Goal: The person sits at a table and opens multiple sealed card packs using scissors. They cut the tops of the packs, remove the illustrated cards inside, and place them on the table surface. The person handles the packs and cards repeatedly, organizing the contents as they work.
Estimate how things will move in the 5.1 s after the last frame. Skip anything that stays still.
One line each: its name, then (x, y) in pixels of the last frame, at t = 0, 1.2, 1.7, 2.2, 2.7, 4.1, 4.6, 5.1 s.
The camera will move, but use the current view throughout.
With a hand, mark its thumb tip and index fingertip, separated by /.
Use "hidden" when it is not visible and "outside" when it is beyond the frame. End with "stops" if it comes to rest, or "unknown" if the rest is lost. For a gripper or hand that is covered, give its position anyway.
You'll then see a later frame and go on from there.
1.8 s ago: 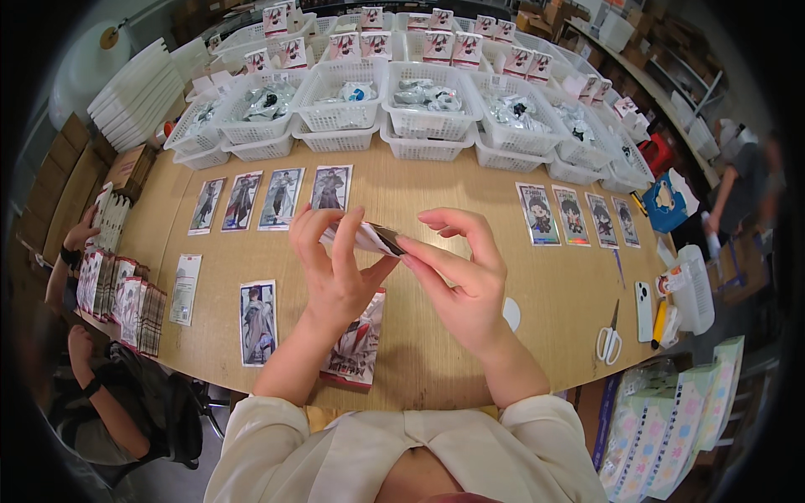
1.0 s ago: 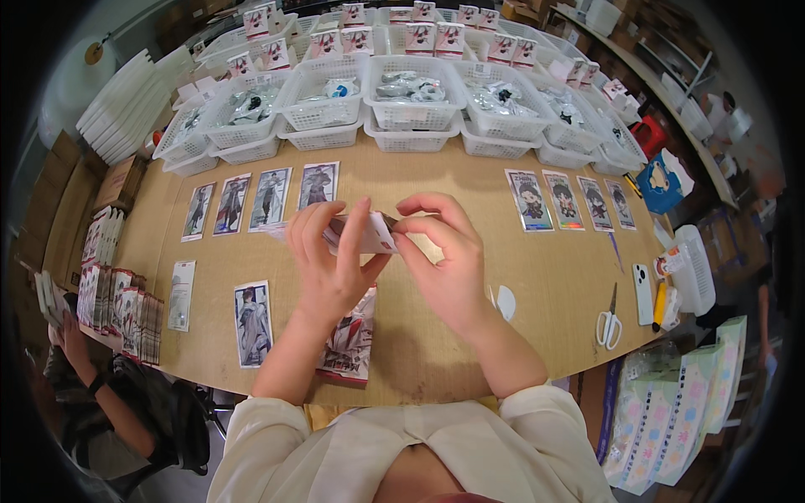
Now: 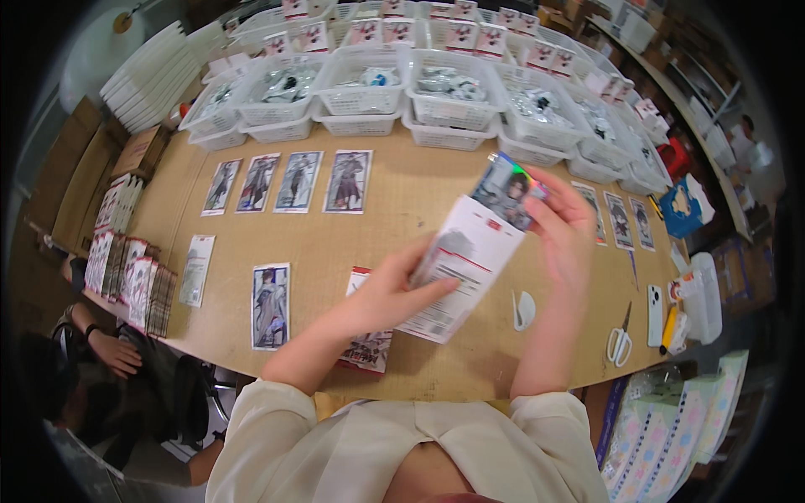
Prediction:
white and red card pack: (460, 269) (459, 280) (438, 284) (432, 281) (438, 290) (436, 247) (401, 214) (429, 207)
blue holographic character card: (503, 196) (509, 197) (485, 191) (483, 192) (495, 198) (591, 164) (432, 212) (428, 203)
left hand: (453, 284)/(459, 242) (447, 284)/(457, 257) (407, 213)/(480, 237) (417, 217)/(481, 236) (421, 237)/(478, 258) (420, 263)/(428, 240) (420, 220)/(422, 198) (404, 211)/(401, 189)
right hand: (525, 202)/(526, 172) (543, 186)/(550, 161) (500, 210)/(502, 174) (498, 210)/(498, 177) (516, 207)/(518, 175) (582, 183)/(604, 174) (451, 220)/(469, 180) (451, 209)/(456, 192)

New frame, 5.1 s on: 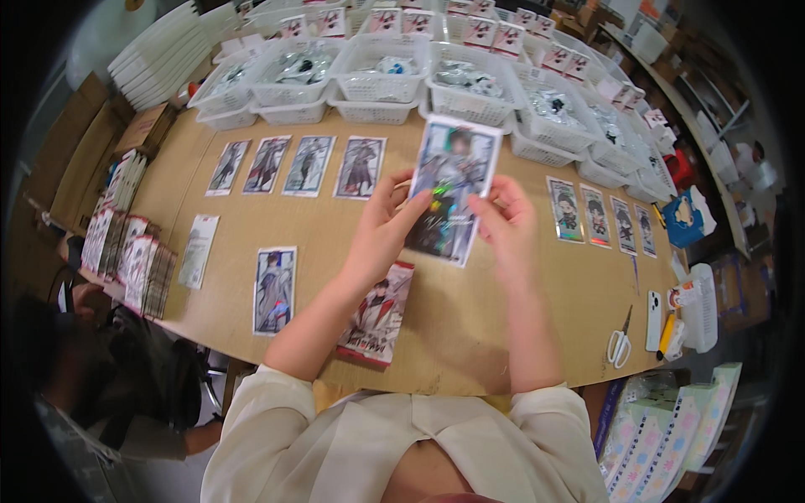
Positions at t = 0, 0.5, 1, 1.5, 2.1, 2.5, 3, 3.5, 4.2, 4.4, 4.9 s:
blue holographic character card: (450, 191) (233, 257) (234, 287) stops
white and red card pack: (376, 311) (376, 311) (376, 311) (376, 311) (385, 303) (363, 306) (387, 308) (361, 304) (342, 297) (345, 296) (338, 300)
white plastic letter opener: (531, 306) (531, 306) (531, 306) (531, 306) (531, 306) (531, 306) (531, 306) (532, 301) (515, 308) (470, 330) (421, 364)
left hand: (425, 198)/(422, 176) (222, 291)/(214, 276) (220, 310)/(212, 299) (339, 328)/(330, 296) (391, 343)/(373, 304) (359, 360)/(357, 321) (379, 347)/(368, 295) (376, 311)/(377, 290) (357, 301)/(360, 282) (365, 302)/(362, 279) (366, 309)/(361, 285)
right hand: (472, 199)/(477, 183) (439, 269)/(440, 240) (434, 322)/(433, 309) (408, 329)/(420, 302) (401, 336)/(415, 302) (398, 347)/(397, 308) (442, 325)/(441, 324) (524, 302)/(545, 290) (514, 303)/(522, 288) (474, 321)/(478, 303) (423, 354)/(424, 333)

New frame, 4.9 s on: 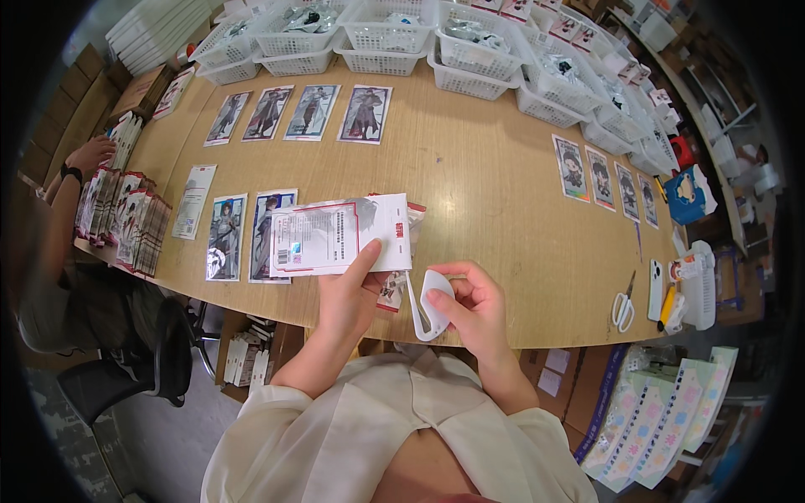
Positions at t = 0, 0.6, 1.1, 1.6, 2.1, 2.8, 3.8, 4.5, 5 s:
white and red card pack: (341, 235) (342, 245) (349, 252) (356, 275) (365, 292) (378, 301) (413, 255) (399, 321) (401, 327)
white plastic letter opener: (430, 304) (438, 301) (445, 291) (457, 290) (463, 285) (466, 268) (489, 262) (456, 263) (462, 274)
left hand: (371, 244)/(366, 221) (383, 258)/(370, 233) (385, 263)/(376, 241) (411, 280)/(410, 264) (422, 294)/(418, 278) (434, 309)/(431, 301) (423, 291)/(433, 208) (366, 268)/(467, 325) (372, 276)/(462, 340)
right hand: (432, 292)/(432, 272) (444, 285)/(444, 269) (453, 273)/(448, 256) (468, 271)/(460, 257) (475, 262)/(464, 252) (479, 250)/(466, 239) (501, 244)/(495, 229) (450, 246)/(434, 236) (455, 259)/(438, 247)

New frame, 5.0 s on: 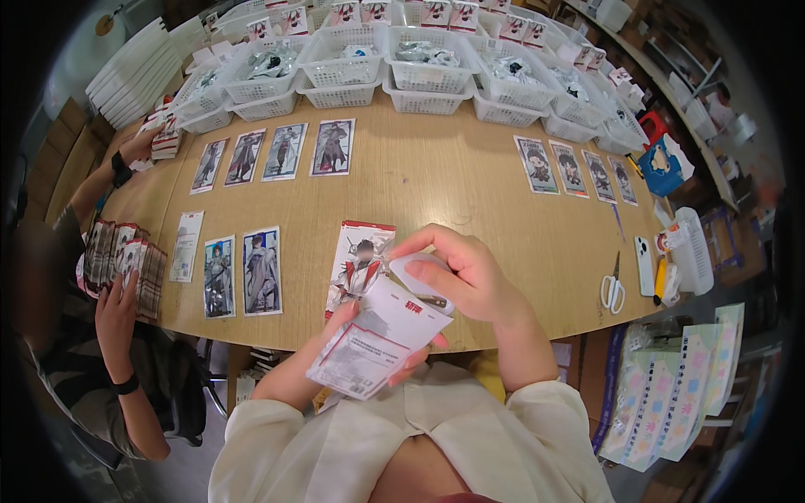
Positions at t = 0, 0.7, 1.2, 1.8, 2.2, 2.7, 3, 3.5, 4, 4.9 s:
white and red card pack: (379, 336) (318, 302) (368, 264) (361, 257) (367, 293) (394, 339) (399, 345) (391, 347) (376, 337) (322, 255)
white plastic letter opener: (421, 279) (456, 274) (434, 296) (436, 294) (448, 297) (435, 325) (423, 326) (414, 329) (490, 296) (451, 252)
left hand: (342, 291)/(439, 342) (275, 260)/(371, 282) (389, 299)/(369, 219) (391, 292)/(343, 215) (377, 319)/(359, 259) (396, 354)/(401, 338) (407, 359)/(413, 345) (396, 364)/(402, 349) (380, 342)/(386, 313) (360, 277)/(303, 213)
right hand: (415, 267)/(398, 259) (456, 248)/(445, 239) (428, 272)/(417, 252) (425, 275)/(420, 252) (438, 283)/(432, 262) (435, 317)/(426, 302) (432, 322)/(418, 310) (419, 329)/(411, 313) (484, 273)/(478, 256) (438, 251)/(435, 232)

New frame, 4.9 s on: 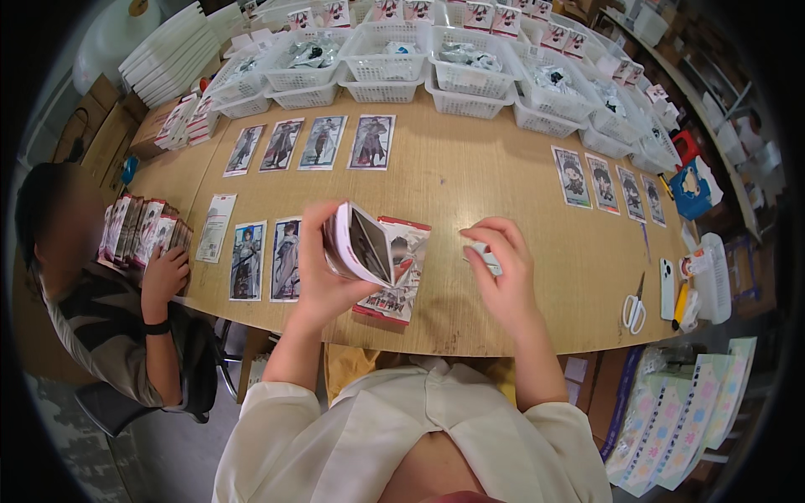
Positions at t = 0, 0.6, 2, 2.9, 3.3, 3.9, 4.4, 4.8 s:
white and red card pack: (358, 248) (368, 262) (414, 289) (394, 211) (397, 217) (399, 217) (421, 221) (418, 221)
purple-bordered character card: hidden hidden (450, 216) (425, 131) (441, 124) (448, 124) (459, 139) (459, 135)
left hand: (393, 274)/(343, 205) (391, 261)/(369, 238) (387, 278)/(433, 268) (359, 196)/(411, 202) (356, 203)/(414, 210) (359, 201)/(414, 210) (400, 240)/(407, 219) (399, 241)/(402, 213)
right hand: (471, 255)/(471, 235) (415, 279)/(420, 261) (464, 227)/(462, 194) (437, 145)/(434, 130) (461, 127)/(458, 108) (470, 123)/(468, 109) (473, 139)/(474, 128) (471, 138)/(475, 123)

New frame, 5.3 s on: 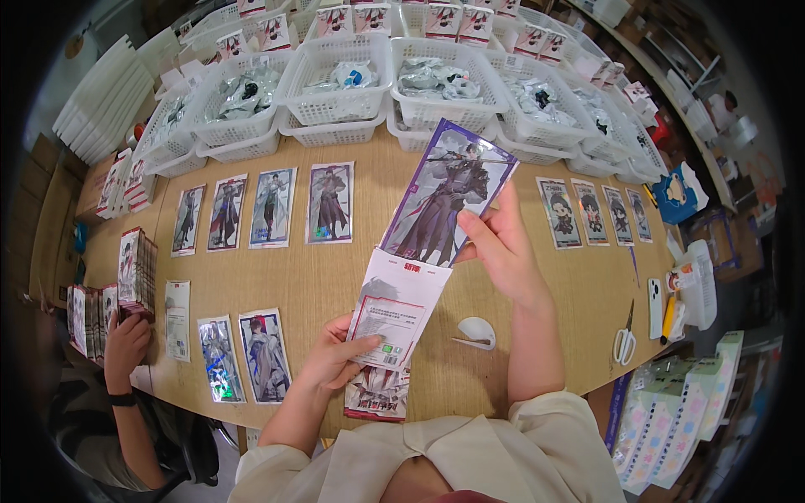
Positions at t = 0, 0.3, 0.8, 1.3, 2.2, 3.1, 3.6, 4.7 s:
white and red card pack: (396, 309) (395, 309) (391, 306) (395, 307) (395, 309) (358, 288) (396, 195) hidden
left hand: (375, 342)/(383, 319) (373, 342)/(382, 318) (368, 334)/(374, 314) (368, 336)/(375, 317) (355, 324)/(386, 309) (314, 298)/(370, 282) (349, 236)/(311, 212) (361, 229)/(319, 198)
right hand: (465, 213)/(476, 164) (467, 213)/(475, 165) (470, 224)/(484, 166) (472, 218)/(478, 170) (459, 215)/(461, 179) (384, 284)/(376, 223) (410, 191)/(417, 172) (355, 193)/(363, 180)

